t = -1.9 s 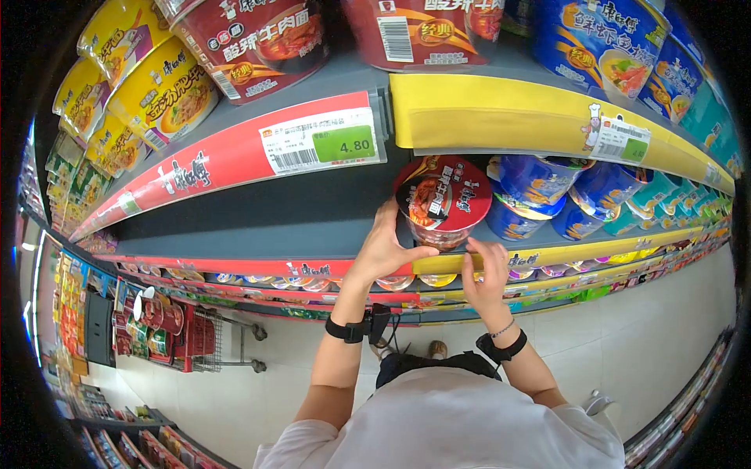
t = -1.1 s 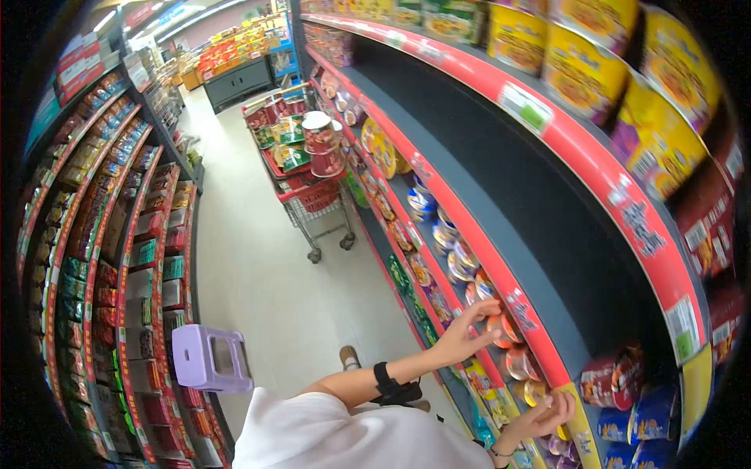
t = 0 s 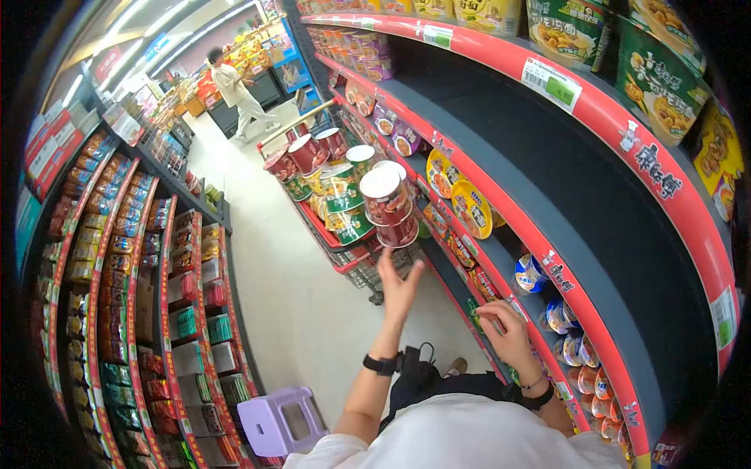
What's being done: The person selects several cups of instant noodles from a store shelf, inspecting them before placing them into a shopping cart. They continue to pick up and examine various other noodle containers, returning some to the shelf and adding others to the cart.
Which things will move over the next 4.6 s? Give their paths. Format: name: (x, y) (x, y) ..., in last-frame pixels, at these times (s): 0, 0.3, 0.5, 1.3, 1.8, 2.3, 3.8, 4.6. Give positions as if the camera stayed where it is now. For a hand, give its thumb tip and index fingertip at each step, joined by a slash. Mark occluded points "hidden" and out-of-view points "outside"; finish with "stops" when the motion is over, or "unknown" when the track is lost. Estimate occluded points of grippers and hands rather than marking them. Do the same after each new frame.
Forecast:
dark red noodle cup: (385, 196) (385, 193) (385, 192) (529, 313) (598, 467) hidden hidden hidden
left hand: (420, 263)/(390, 244) (393, 209)/(366, 187) (385, 205)/(373, 187) (484, 334)/(492, 294) outside/(623, 426) outside/(663, 440) unknown
right hand: (484, 320)/(482, 310) (484, 304)/(485, 294) (472, 297)/(474, 288) (514, 355)/(533, 323) outside unknown

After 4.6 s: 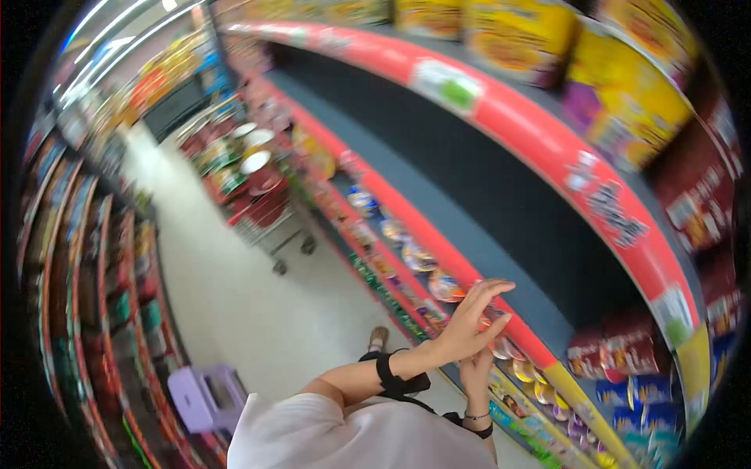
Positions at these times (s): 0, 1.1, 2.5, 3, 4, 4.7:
dark red noodle cup: (262, 172) (259, 167) (503, 224) (568, 295) (559, 288) (559, 288)
left hand: (505, 317)/(509, 285) (269, 171)/(241, 157) (468, 258)/(488, 199) (544, 323)/(557, 254) (441, 213)/(441, 183) (235, 143)/(205, 144)
right hand: (465, 345)/(467, 332) (283, 221)/(289, 213) (496, 271)/(547, 266) (562, 339)/(579, 332) (463, 277)/(464, 274) (285, 180)/(285, 177)

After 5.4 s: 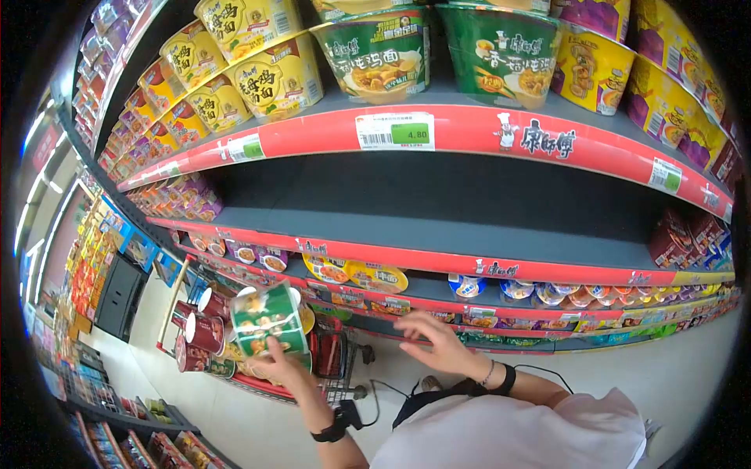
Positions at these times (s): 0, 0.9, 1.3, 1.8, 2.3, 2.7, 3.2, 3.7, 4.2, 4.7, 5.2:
green noodle cup: (270, 321) (484, 242) (494, 209) (491, 212) stops
green noodle cup: (291, 368) (291, 368) (291, 368) (291, 368) (291, 368) (291, 368) (286, 365) (335, 287) (393, 217) (418, 201) (419, 207)
left hand: (268, 338)/(246, 338) (479, 273)/(457, 225) (481, 243)/(460, 192) (481, 254)/(459, 199) (465, 270)/(422, 227) (312, 349)/(277, 359) (267, 361)/(263, 359) (290, 302)/(321, 289) (394, 262)/(353, 200) (420, 230)/(387, 186) (416, 237)/(391, 194)
right hand: (404, 350)/(399, 330) (517, 243)/(524, 211) (504, 237)/(528, 202) (496, 246)/(531, 200) (522, 237)/(543, 212) (516, 269)/(530, 245) (341, 348)/(338, 339) (327, 326)/(364, 270) (403, 265)/(441, 222) (425, 254)/(443, 227) (428, 260)/(429, 254)

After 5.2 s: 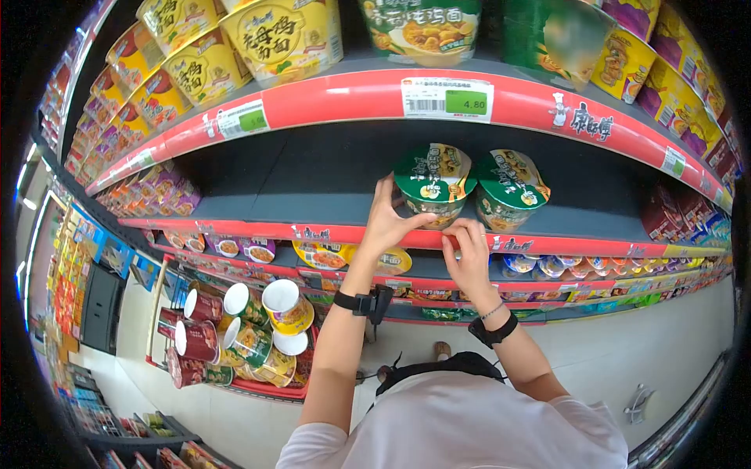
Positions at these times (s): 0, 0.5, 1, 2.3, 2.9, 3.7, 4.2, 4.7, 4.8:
yellow and purple noodle cup: (287, 306) (287, 306) (287, 301) (481, 377) (574, 392) (592, 201) (565, 194) stops
left hand: (434, 216)/(401, 170) (367, 257)/(328, 233) (293, 302)/(252, 291) (451, 418)/(458, 356) (565, 432)/(561, 376) (581, 246)/(567, 184) (566, 233)/(541, 187) (560, 238)/(548, 213) (560, 250)/(550, 226)
right hand: (447, 240)/(448, 234) (441, 236)/(444, 232) (433, 234)/(441, 232) (527, 378)/(501, 358) (587, 421)/(600, 391) (600, 232)/(611, 207) (573, 230)/(589, 197) stops

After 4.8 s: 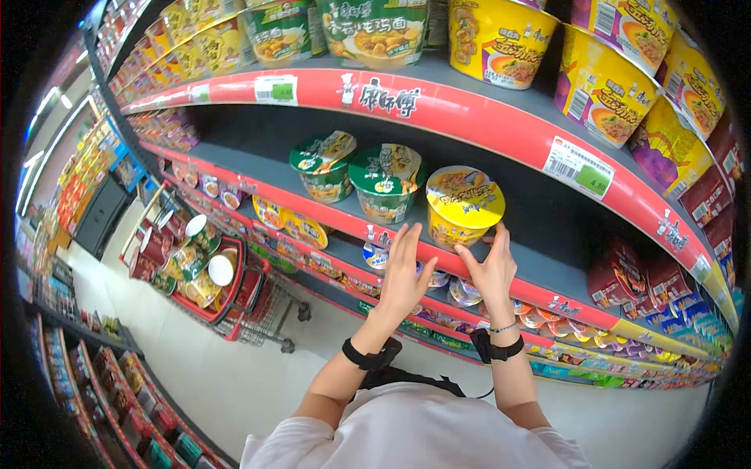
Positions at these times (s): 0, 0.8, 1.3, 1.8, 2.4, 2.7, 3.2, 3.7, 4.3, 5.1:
green noodle cup: (188, 260) (188, 260) (188, 260) (187, 256) (234, 206) (266, 204) (297, 207) (372, 162) (392, 156) (392, 156)
left hand: (431, 259)/(416, 226) (316, 337)/(303, 311) (218, 273)/(191, 266) (193, 258)/(176, 254) (205, 210)/(229, 205) (232, 215)/(247, 182) (261, 240)/(282, 194) (352, 189)/(350, 131) (351, 173)/(329, 122) (297, 189)/(279, 151)
right hand: (458, 250)/(497, 219) (298, 317)/(299, 300) (252, 311)/(252, 300) (256, 281)/(257, 271) (222, 245)/(267, 200) (242, 234)/(308, 195) (274, 246)/(345, 214) (379, 186)/(418, 167) (385, 183)/(407, 166) (310, 207)/(317, 186)

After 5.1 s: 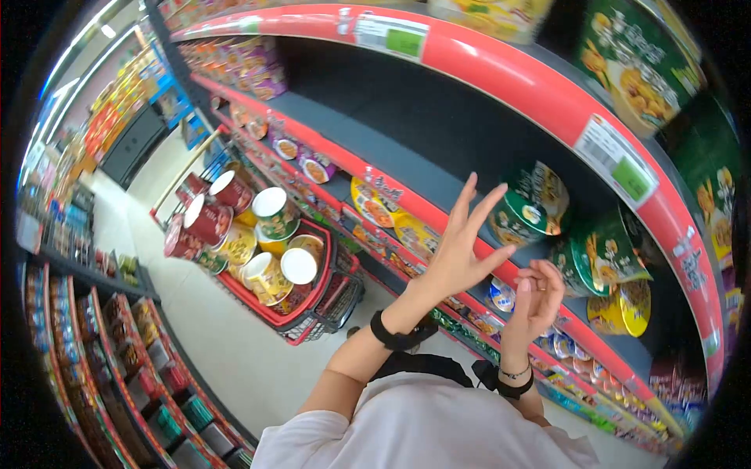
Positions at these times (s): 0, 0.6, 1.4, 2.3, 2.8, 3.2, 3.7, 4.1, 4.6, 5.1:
green noodle cup: (276, 212) (276, 212) (297, 198) (507, 208) (547, 191) stops
dark red noodle cup: (208, 219) (208, 219) (208, 219) (208, 219) (208, 219) (208, 219) (208, 219) (208, 219) (205, 212) (346, 232)
left hand: (509, 250)/(499, 189) (432, 203)/(411, 148) (287, 223)/(253, 188) (461, 262)/(456, 214) (531, 213)/(515, 159) (518, 223)/(497, 159) (341, 248)/(309, 228) (241, 246)/(203, 248) (212, 214)/(200, 216) (287, 238)/(299, 229)
right hand: (523, 283)/(544, 263) (460, 282)/(470, 266) (355, 271)/(358, 257) (488, 278)/(570, 243) (535, 249)/(578, 225) (529, 262)/(564, 242) (356, 293)/(355, 269) (321, 309)/(318, 285) (297, 296)/(299, 273) (325, 303)/(385, 262)

